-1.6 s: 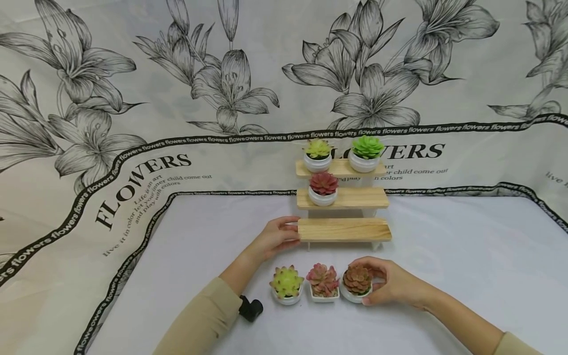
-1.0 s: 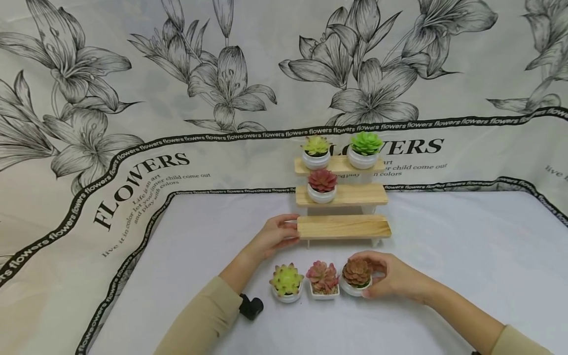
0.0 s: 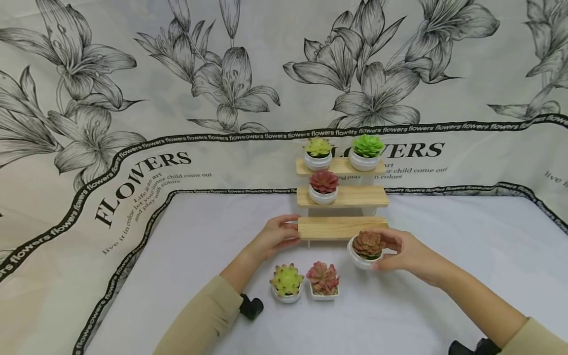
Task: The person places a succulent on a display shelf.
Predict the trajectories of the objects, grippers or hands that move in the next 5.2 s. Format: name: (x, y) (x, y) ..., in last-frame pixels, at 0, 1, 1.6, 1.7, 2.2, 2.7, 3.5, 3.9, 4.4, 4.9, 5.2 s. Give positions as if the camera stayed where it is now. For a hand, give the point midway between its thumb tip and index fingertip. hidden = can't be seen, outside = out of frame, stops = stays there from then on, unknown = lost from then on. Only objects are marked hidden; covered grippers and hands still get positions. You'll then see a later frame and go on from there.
brown succulent in round white pot: (367, 249) (381, 197) (375, 189) (373, 187) (370, 186) stops
right hand: (376, 244) (389, 195) (384, 186) (382, 186) (378, 184) (377, 183) (384, 184) (391, 192) (386, 209) (370, 234) (360, 248)

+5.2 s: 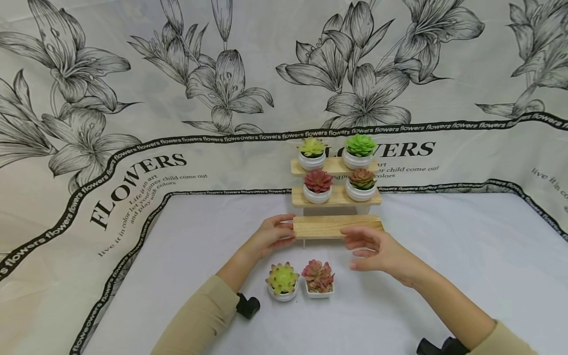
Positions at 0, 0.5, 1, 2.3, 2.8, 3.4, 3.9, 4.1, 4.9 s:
pink succulent in square white pot: (318, 278) (318, 278) (318, 278) (320, 275) (321, 266) (323, 250) (323, 237) (323, 234) (320, 223)
right hand: (353, 246) (340, 265) (331, 275) (328, 277) (330, 268) (332, 250) (332, 237) (332, 234) (330, 224)

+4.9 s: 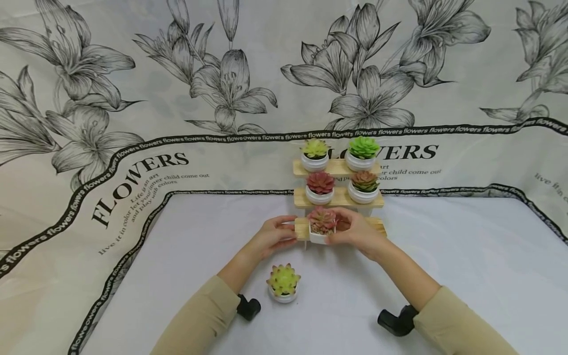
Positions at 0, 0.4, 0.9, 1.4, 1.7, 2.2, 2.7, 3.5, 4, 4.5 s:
right hand: (332, 225) (332, 222) (332, 220) (332, 220) (336, 219) (345, 222) (357, 233) (328, 266) (304, 274) (294, 280)

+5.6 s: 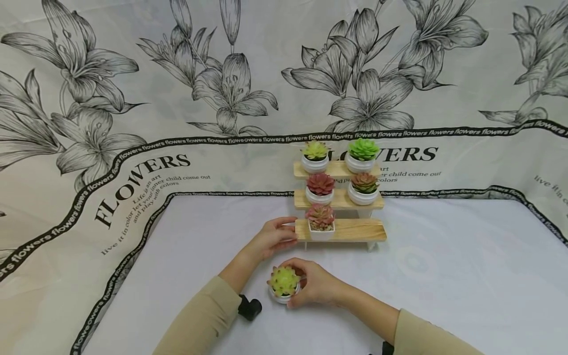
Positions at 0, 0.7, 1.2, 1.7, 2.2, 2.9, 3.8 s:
red-tipped yellow-green succulent in round white pot: (284, 283) (286, 283) (298, 279) (319, 273) (346, 264) (367, 237) (360, 224)
right hand: (292, 284) (294, 284) (305, 280) (326, 273) (353, 260) (375, 235) (369, 221)

